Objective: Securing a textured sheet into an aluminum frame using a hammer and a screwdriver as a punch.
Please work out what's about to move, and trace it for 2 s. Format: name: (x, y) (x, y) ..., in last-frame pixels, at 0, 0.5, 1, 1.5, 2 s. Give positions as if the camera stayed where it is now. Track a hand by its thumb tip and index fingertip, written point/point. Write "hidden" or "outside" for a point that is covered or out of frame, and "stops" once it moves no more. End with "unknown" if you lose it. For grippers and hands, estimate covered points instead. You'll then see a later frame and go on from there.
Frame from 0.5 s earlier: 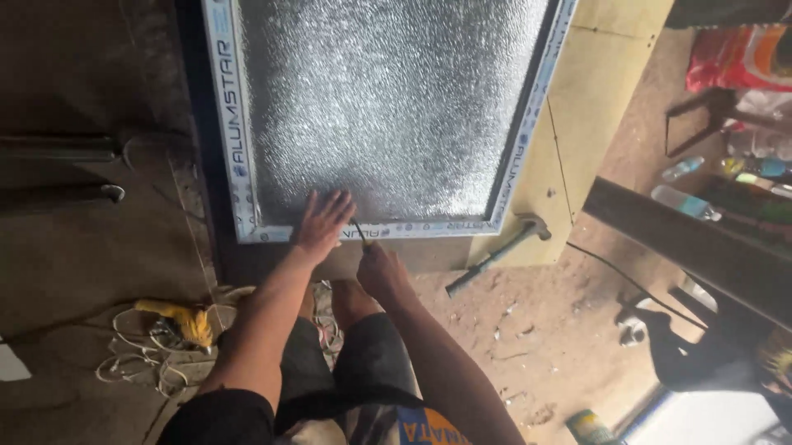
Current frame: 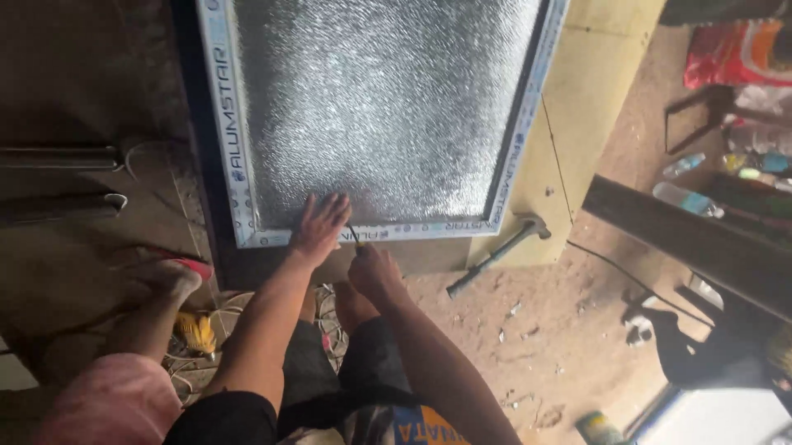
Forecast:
left hand: (333, 241)/(346, 203) (333, 241)/(345, 204) (306, 241)/(324, 200) stops

